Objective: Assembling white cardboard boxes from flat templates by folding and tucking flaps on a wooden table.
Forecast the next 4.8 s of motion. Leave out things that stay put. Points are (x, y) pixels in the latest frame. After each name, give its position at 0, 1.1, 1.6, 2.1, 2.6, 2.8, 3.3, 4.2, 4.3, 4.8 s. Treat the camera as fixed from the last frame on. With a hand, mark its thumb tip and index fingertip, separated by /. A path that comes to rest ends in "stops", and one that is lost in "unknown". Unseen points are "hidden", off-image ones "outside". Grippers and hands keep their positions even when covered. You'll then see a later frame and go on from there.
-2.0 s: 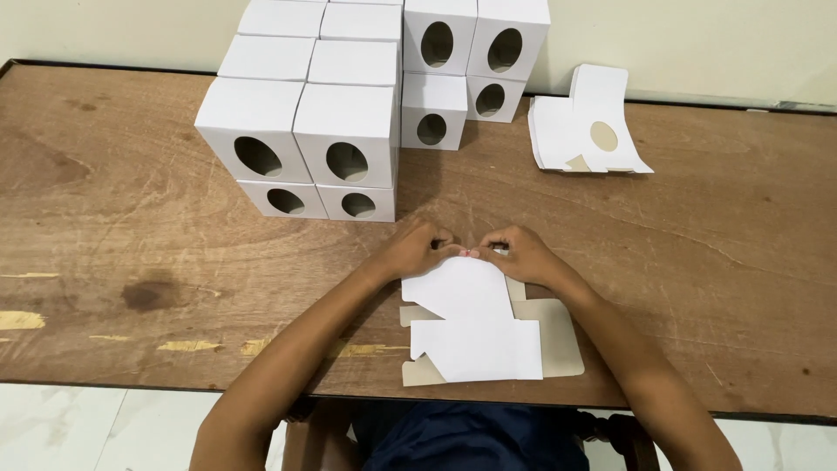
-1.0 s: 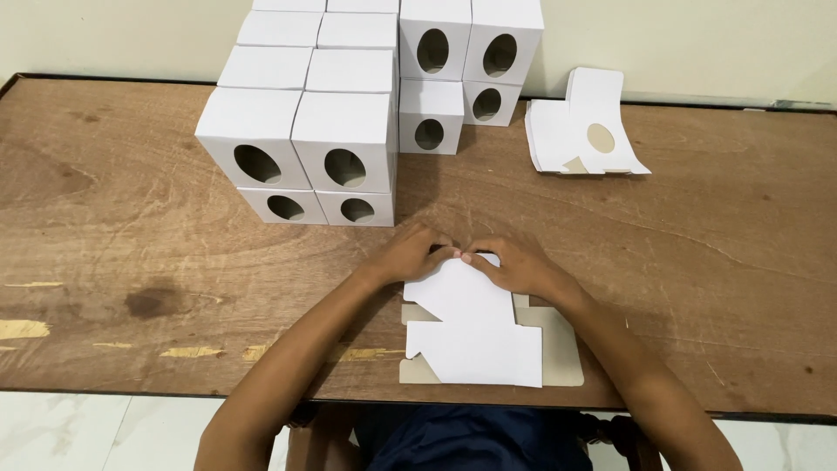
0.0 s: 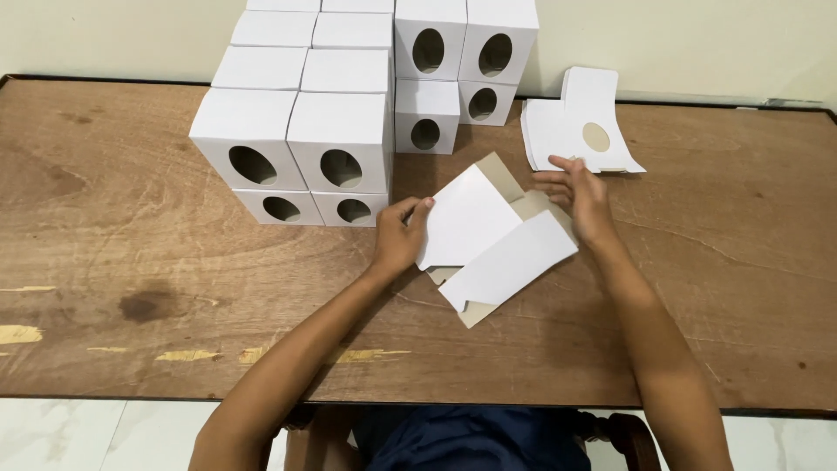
white cardboard box template with oval window: (494, 241) (501, 208) (499, 219) (482, 217) (489, 222) (484, 217) (478, 211) (481, 189) stops
left hand: (430, 200)/(437, 216) (430, 201)/(448, 188) (450, 207)/(453, 225) (421, 194)/(429, 213) (432, 187)/(440, 208) (421, 187)/(431, 206) (414, 179)/(427, 198) (405, 178)/(431, 186) (403, 187)/(427, 194) (407, 185)/(431, 194)
right hand: (582, 160)/(550, 157) (565, 178)/(556, 218) (568, 176)/(557, 212) (556, 184)/(552, 225) (562, 183)/(561, 223) (557, 189)/(558, 230) (546, 197)/(544, 236) (551, 204)/(544, 241) (549, 204)/(540, 240) (549, 216)/(546, 249)

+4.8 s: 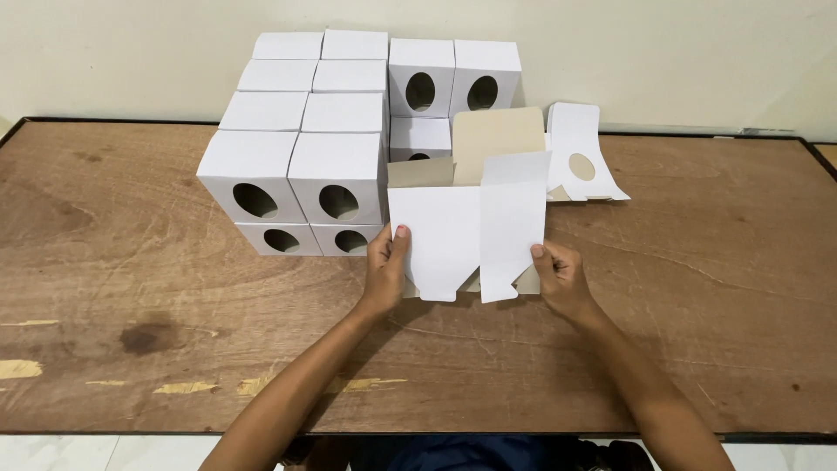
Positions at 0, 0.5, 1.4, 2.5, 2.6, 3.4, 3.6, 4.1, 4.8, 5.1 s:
white cardboard box template with oval window: (469, 220) (471, 220) (487, 241) (484, 273) (484, 270) (489, 236) (490, 243) (465, 245) (497, 234) (502, 226)
left hand: (401, 219)/(424, 227) (402, 217)/(425, 225) (418, 231)/(444, 237) (412, 234)/(434, 244) (412, 233)/(429, 251) (438, 249)/(420, 234) (480, 282)/(430, 229) (451, 244)/(454, 238) (482, 311)/(458, 236) (451, 287)/(465, 243)
right hand: (537, 245)/(536, 276) (538, 249)/(542, 282) (553, 233)/(550, 271) (547, 235)/(545, 269) (540, 230)/(537, 264) (548, 238)/(531, 258) (566, 268)/(549, 245) (500, 334)/(497, 247) (494, 286)/(537, 212) (497, 279)/(526, 222)

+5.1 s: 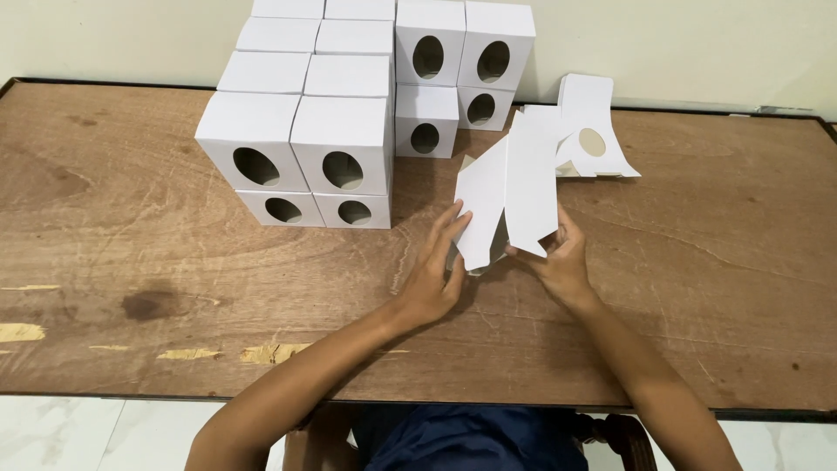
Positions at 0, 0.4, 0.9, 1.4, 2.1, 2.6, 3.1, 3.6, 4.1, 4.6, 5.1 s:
white cardboard box template with oval window: (510, 196) (514, 208) (505, 226) (480, 212) (510, 215) (512, 244) (490, 271) (489, 252) (482, 271) stops
left hand: (456, 257)/(472, 212) (472, 268)/(484, 246) (474, 275)/(445, 205) (437, 233)/(413, 203) (480, 252)/(430, 204) (487, 291)/(480, 230) (477, 253)/(474, 246) (479, 245)/(473, 244) (483, 254)/(472, 260) (481, 254)/(465, 262) (473, 255)/(459, 263)
right hand: (502, 251)/(534, 194) (524, 229)/(535, 214) (498, 251)/(491, 268) (479, 255)/(475, 266) (520, 242)/(515, 244) (563, 241)/(553, 242) (504, 248)/(504, 251) (495, 248)/(494, 240) (495, 247)/(492, 248) (498, 248)/(496, 256) (505, 249)/(512, 264)

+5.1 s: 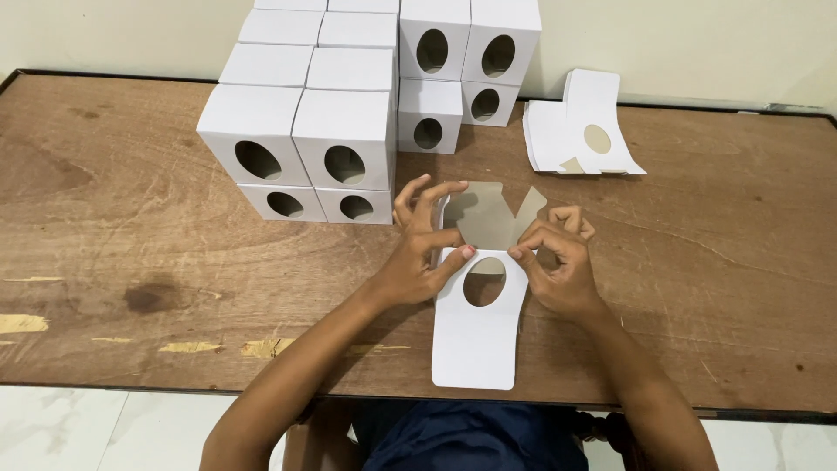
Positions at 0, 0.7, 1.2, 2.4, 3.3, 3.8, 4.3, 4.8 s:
white cardboard box template with oval window: (485, 267) (484, 275) (483, 278) (493, 289) (499, 200) (498, 197) (499, 202) (500, 213)
left hand: (476, 251)/(460, 259) (464, 240)/(445, 256) (462, 235)/(448, 258) (489, 268)/(473, 280) (477, 252)/(457, 189) (468, 239)/(484, 221) (469, 235)/(499, 249) (499, 274)/(428, 161)
right hand: (507, 245)/(514, 261) (522, 250)/(529, 266) (525, 245)/(537, 269) (497, 266)/(493, 271) (528, 260)/(532, 238) (560, 242)/(551, 238) (568, 261)/(567, 255) (547, 249)/(558, 226)

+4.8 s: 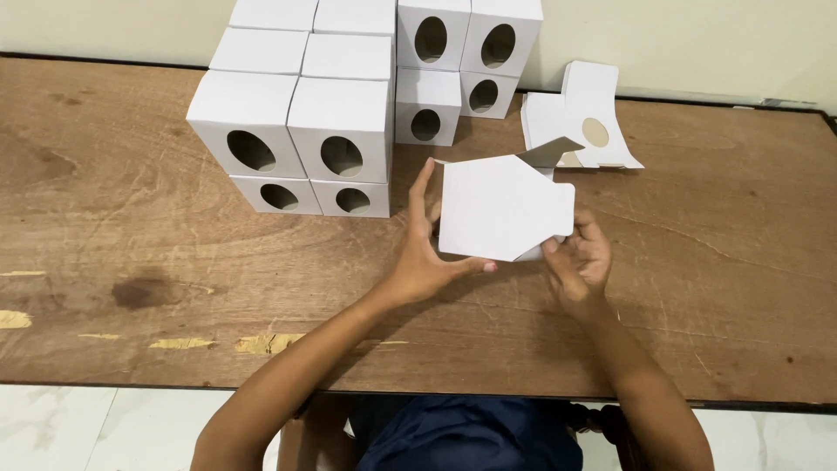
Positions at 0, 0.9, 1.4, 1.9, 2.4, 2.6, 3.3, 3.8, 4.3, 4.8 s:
white cardboard box template with oval window: (501, 207) (507, 196) (506, 196) (501, 193) (506, 198) (507, 199) (499, 195) (499, 196) (495, 194) (492, 192)
left hand: (501, 270)/(428, 153) (476, 241)/(451, 170) (482, 246)/(451, 173) (475, 236)/(445, 171) (477, 244)/(450, 174) (479, 245)/(453, 175) (469, 236)/(445, 171) (467, 233)/(443, 170) (461, 227)/(442, 170) (458, 224)/(438, 167)
right hand: (547, 244)/(558, 221) (522, 247)/(540, 237) (525, 245)/(531, 247) (534, 244)/(540, 242) (535, 244)/(540, 243) (534, 246)/(537, 248) (537, 237)/(541, 236) (539, 240)/(545, 237) (541, 236)/(544, 236) (548, 238)/(553, 237)

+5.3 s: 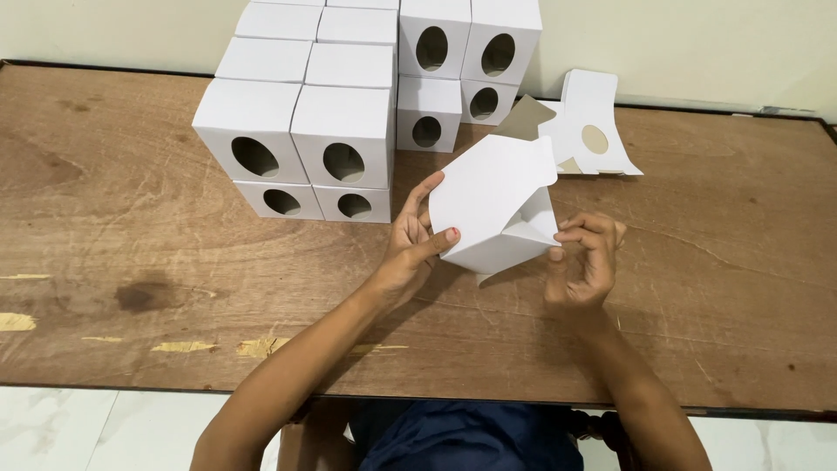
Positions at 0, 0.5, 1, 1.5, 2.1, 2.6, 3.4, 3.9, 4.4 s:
white cardboard box template with oval window: (493, 198) (493, 200) (501, 204) (505, 207) (511, 212) (516, 220) (507, 257) (533, 240) (497, 240)
left hand: (458, 230)/(440, 173) (459, 232)/(441, 175) (467, 241)/(447, 179) (470, 244)/(448, 180) (477, 253)/(455, 183) (483, 261)/(458, 187) (457, 233)/(465, 200) (478, 281)/(486, 204) (471, 256)/(452, 185)
right hand: (553, 248)/(554, 242) (548, 248)/(551, 245) (541, 249)/(545, 252) (537, 251)/(542, 255) (535, 261)/(542, 262) (537, 270)/(546, 277) (564, 259)/(594, 194) (593, 238)/(590, 232) (535, 257)/(545, 248)

